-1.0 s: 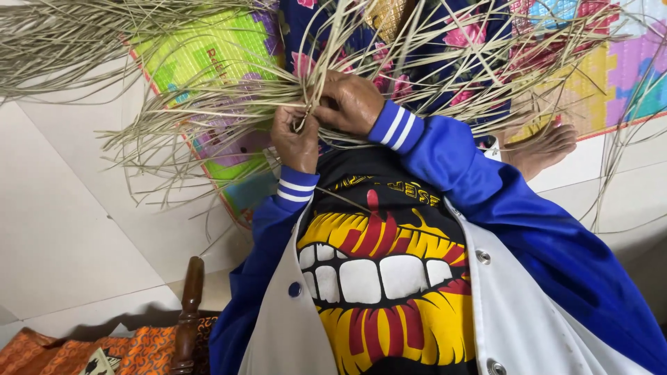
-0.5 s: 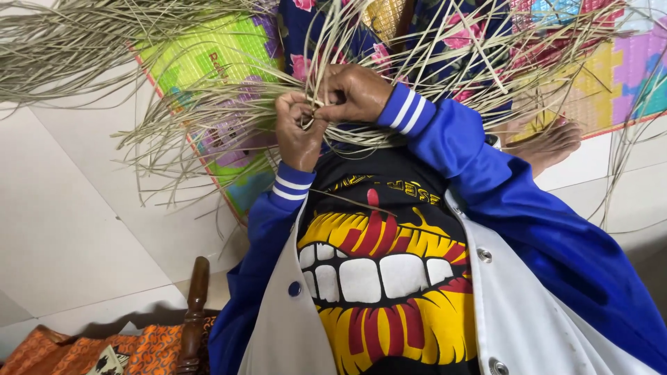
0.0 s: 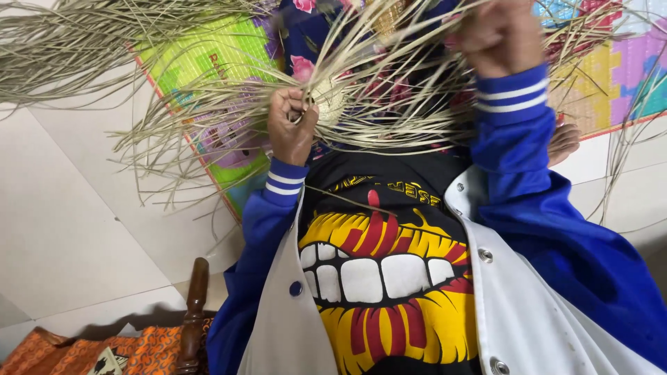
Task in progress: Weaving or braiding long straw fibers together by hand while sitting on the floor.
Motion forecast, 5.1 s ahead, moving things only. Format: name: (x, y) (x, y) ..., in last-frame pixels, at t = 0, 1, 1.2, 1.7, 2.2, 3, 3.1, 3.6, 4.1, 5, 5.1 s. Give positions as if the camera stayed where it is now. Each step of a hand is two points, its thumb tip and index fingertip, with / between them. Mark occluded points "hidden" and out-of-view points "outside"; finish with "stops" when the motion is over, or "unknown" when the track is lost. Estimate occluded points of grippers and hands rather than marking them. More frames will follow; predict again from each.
woven straw piece with long loose fibers: (325, 101) (324, 100) (327, 99) (329, 96) (343, 76) (336, 89) (328, 95) (317, 96) stops
left hand: (315, 109)/(304, 97) (312, 104)/(309, 98) (312, 108)/(310, 105) (322, 112)/(313, 115) (337, 85)/(332, 84) (320, 106)/(319, 99) (316, 104)/(316, 103) (295, 111)/(295, 118) (294, 114)/(294, 110) (299, 121)/(301, 119) (300, 120)/(302, 119)
right hand: (486, 6)/(495, 22) (332, 113)/(329, 95) (330, 103)/(333, 93) (329, 110)/(341, 113) (277, 219)/(283, 219) (274, 155)/(283, 164) (309, 107)/(315, 105) (320, 110)/(323, 102) (320, 110)/(325, 103) (309, 117)/(314, 114) (310, 115)/(318, 113)

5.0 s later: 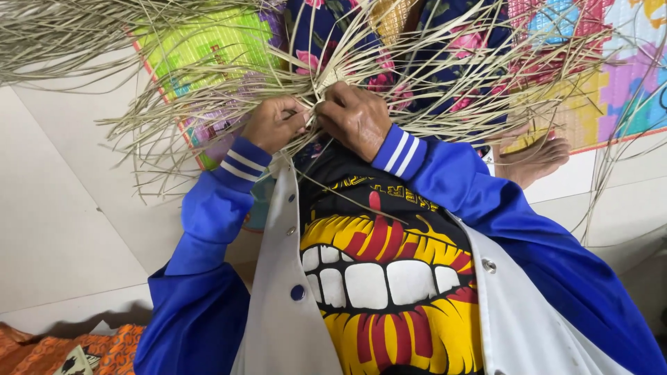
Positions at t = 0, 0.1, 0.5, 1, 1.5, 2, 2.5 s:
right hand: (317, 113)/(323, 110) (318, 111)/(327, 109) (321, 111)/(328, 107) (328, 105)/(332, 103) (336, 127)/(339, 118) (312, 109)/(317, 103) (314, 111)/(312, 102)

